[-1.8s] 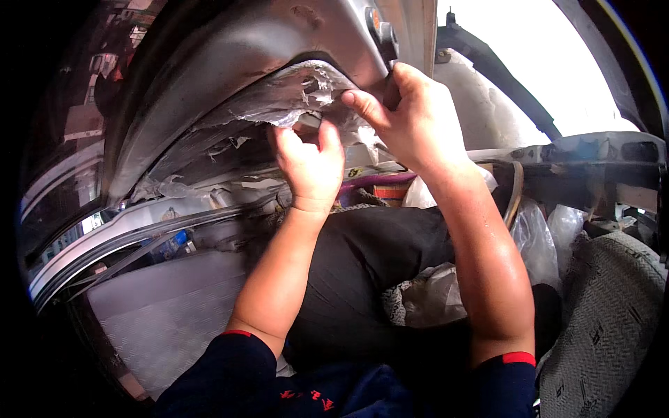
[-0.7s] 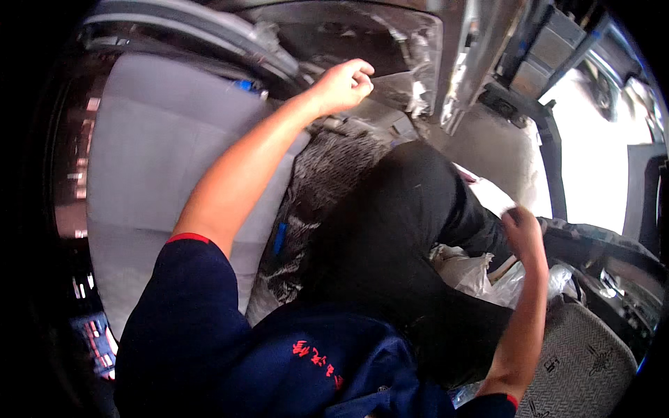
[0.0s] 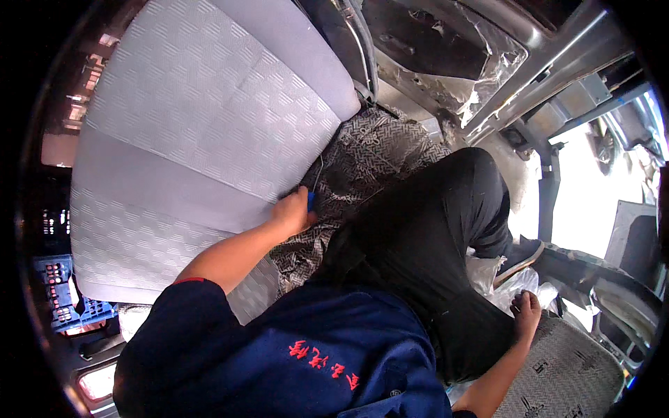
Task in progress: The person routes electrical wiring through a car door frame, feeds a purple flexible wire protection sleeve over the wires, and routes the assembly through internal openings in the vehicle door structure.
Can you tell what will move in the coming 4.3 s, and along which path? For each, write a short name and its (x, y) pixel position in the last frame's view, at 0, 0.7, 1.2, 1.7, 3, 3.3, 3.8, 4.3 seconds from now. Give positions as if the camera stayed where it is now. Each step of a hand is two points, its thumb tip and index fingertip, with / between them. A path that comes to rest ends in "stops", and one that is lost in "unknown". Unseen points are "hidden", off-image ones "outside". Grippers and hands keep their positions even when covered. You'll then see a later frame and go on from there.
blue-handled pry tool: (311, 194) (309, 194) (317, 202) (311, 210) stops
left hand: (310, 215)/(301, 197) (311, 209)/(307, 200) (315, 213)/(309, 198) (308, 214)/(302, 203) (388, 202)/(386, 201) (402, 216)/(404, 217) (395, 197)/(400, 194) (495, 74)/(496, 85)
right hand: (527, 293)/(523, 292) (524, 298)/(521, 297) (524, 300)/(522, 299) (520, 366)/(517, 362) outside/(453, 414) outside outside unknown

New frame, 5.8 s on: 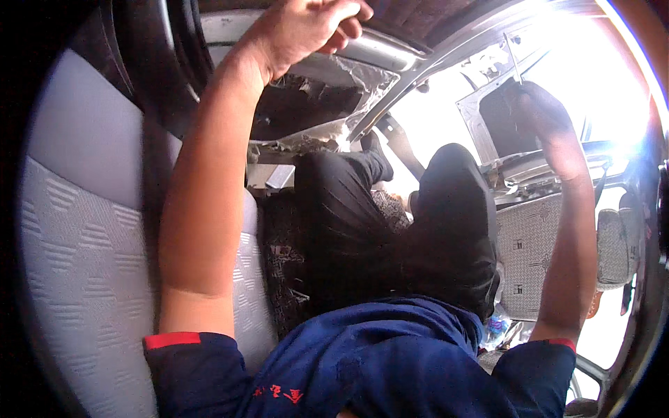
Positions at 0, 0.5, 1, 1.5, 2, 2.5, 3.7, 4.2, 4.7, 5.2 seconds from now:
thin dark-handled screwdriver: (520, 82) (513, 118) (524, 89) (505, 133) (412, 142) (366, 196) (414, 180) (444, 159) (475, 137) (448, 138)
long purple eggplant: hidden hidden hidden (372, 188) (372, 188) (372, 188) (394, 180) (437, 154) (438, 149) (405, 134)
left hand: (354, 7)/(365, 21) (383, 33)/(387, 45) (344, 30)/(352, 42) (340, 82)/(341, 93) (340, 144)/(342, 147) (343, 149)/(344, 152) (346, 153)/(345, 152) (375, 156)/(376, 145) (426, 160)/(419, 158) (419, 148)/(412, 148)
right hand: (521, 97)/(510, 96) (514, 127)/(502, 125) (526, 101)/(512, 100) (509, 137)/(497, 130) (419, 142)/(415, 143) (370, 200)/(364, 195) (417, 182)/(417, 184) (454, 170)/(456, 168) (474, 143)/(470, 134) (446, 138)/(447, 140)

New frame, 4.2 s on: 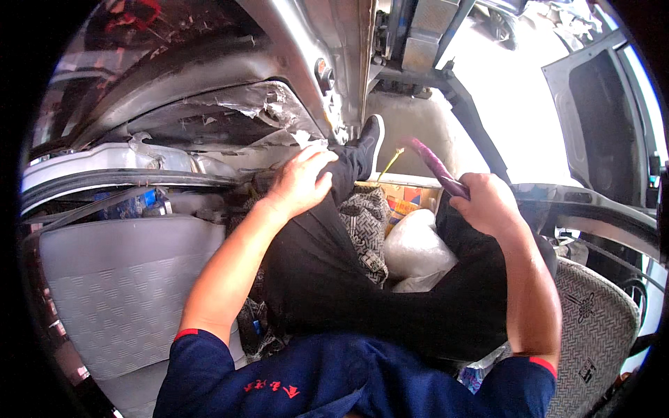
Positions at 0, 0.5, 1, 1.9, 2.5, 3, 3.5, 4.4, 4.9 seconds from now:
thin dark-handled screwdriver: (459, 171) (510, 148) (445, 152) (383, 57) (370, 20) (360, 30) (379, 46) (372, 60) (388, 25)
long purple eggplant: (437, 169) (436, 163) (397, 129) (399, 92) (310, 23) (346, 61) (350, 50) (367, 68) (332, 0)
left hand: (328, 172)/(334, 155) (400, 186)/(405, 173) (402, 160)/(399, 155) (313, 187)/(311, 176) (305, 182)/(303, 175) (303, 183)/(301, 177) (308, 181)/(306, 174) (312, 182)/(309, 177) (315, 182)/(312, 178)
right hand: (458, 200)/(467, 195) (505, 160)/(504, 141) (434, 156)/(443, 155) (384, 69)/(386, 67) (352, 21)/(350, 23) (348, 43)/(349, 42) (371, 57)/(374, 55) (367, 71)/(375, 70) (380, 48)/(373, 35)

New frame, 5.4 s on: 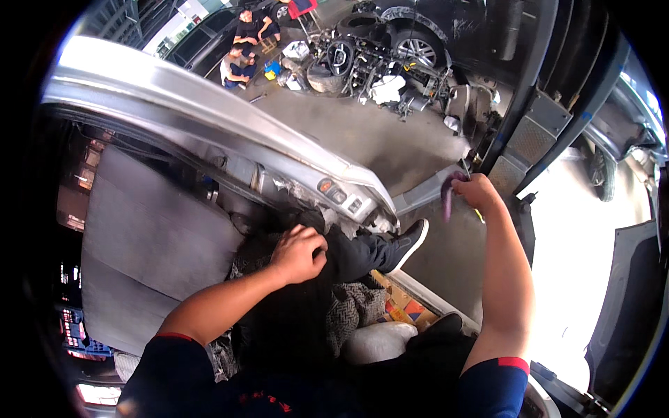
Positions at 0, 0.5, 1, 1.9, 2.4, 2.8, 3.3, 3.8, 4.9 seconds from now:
thin dark-handled screwdriver: (468, 175) (479, 173) (492, 171) (487, 159) (426, 196) (367, 240) (377, 250) (333, 283) (311, 290)
long purple eggplant: (447, 193) (444, 117) (488, 214) (433, 212) (331, 274) (220, 274) (204, 328) (223, 297) (299, 280)
left hand: (321, 255)/(322, 250) (327, 259)/(326, 254) (329, 259)/(333, 256) (400, 263)/(392, 229) (324, 309)/(349, 285) (213, 300)/(211, 289) (213, 338)/(210, 329) (233, 306)/(228, 299) (298, 298)/(285, 283)
right hand: (454, 185)/(461, 190) (473, 172)/(469, 159) (488, 175)/(498, 175) (473, 167)/(477, 183) (391, 206)/(380, 204) (364, 259)/(366, 244) (380, 257)/(369, 249) (340, 292)/(326, 280) (312, 294)/(308, 285)

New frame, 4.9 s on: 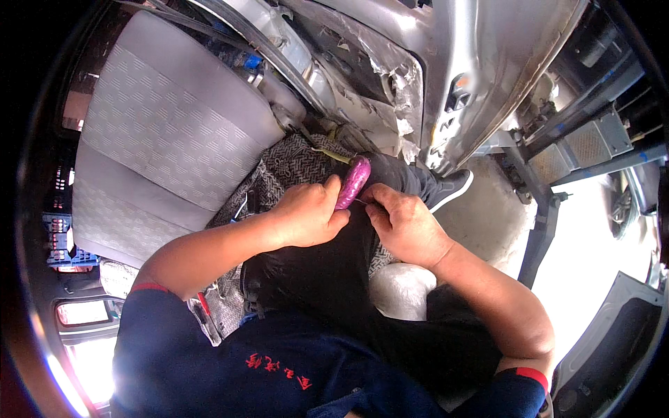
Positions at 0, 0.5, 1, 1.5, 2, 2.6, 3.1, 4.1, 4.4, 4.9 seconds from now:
thin dark-handled screwdriver: (370, 204) (383, 199) (384, 197) (371, 203) (385, 198) (384, 205) (426, 203) (445, 203) (464, 202) (480, 212)
long purple eggplant: (349, 190) (344, 187) (346, 187) (352, 197) (352, 197) (357, 199) (344, 188) (188, 231) (196, 283) (199, 282)
left hand: (343, 212)/(330, 190) (340, 209)/(328, 186) (345, 208)/(331, 181) (347, 218)/(334, 196) (346, 219)/(332, 196) (347, 222)/(334, 198) (339, 209)/(333, 188) (196, 239)/(193, 236) (191, 259)/(187, 257) (224, 220)/(222, 218)
right hand: (371, 209)/(368, 197) (392, 206)/(388, 199) (393, 202)/(388, 195) (377, 210)/(371, 203) (394, 210)/(393, 197) (389, 214)/(391, 203) (439, 205)/(437, 205) (456, 206)/(450, 200) (467, 205)/(460, 199) (484, 214)/(484, 210)

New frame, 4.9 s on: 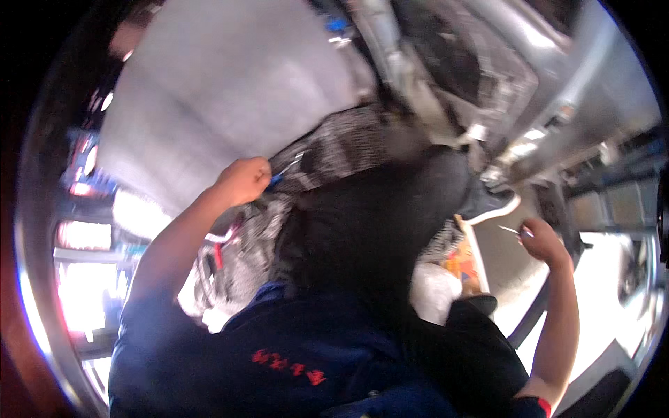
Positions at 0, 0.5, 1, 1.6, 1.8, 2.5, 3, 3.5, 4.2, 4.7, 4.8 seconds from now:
thin dark-handled screwdriver: (522, 233) (521, 203) (491, 184) (489, 167) (487, 195) (486, 203) (484, 204) (487, 210) (481, 209) (484, 211) hidden
torn clear plastic film: (507, 92) (507, 92) (507, 92) (507, 92) (507, 92) (492, 73) (519, 91) (526, 100) (515, 89) (597, 149) (614, 271)
left hand: (268, 177)/(266, 174) (444, 117)/(453, 110) (446, 109)/(447, 112) (476, 114)/(469, 104) (481, 118)/(474, 111) (474, 106)/(472, 106) (493, 124)/(487, 122) (490, 132)/(487, 130) (478, 87)/(490, 95) (534, 115)/(536, 135) (571, 246)/(561, 252)
right hand: (525, 236)/(525, 232) (527, 213)/(520, 206) (497, 198)/(495, 191) (484, 164)/(478, 164) (481, 195)/(476, 196) (488, 200)/(485, 193) (485, 201)/(482, 197) (488, 202)/(486, 203) (483, 201)/(480, 205) (486, 203)/(483, 207) (487, 203)/(486, 194)

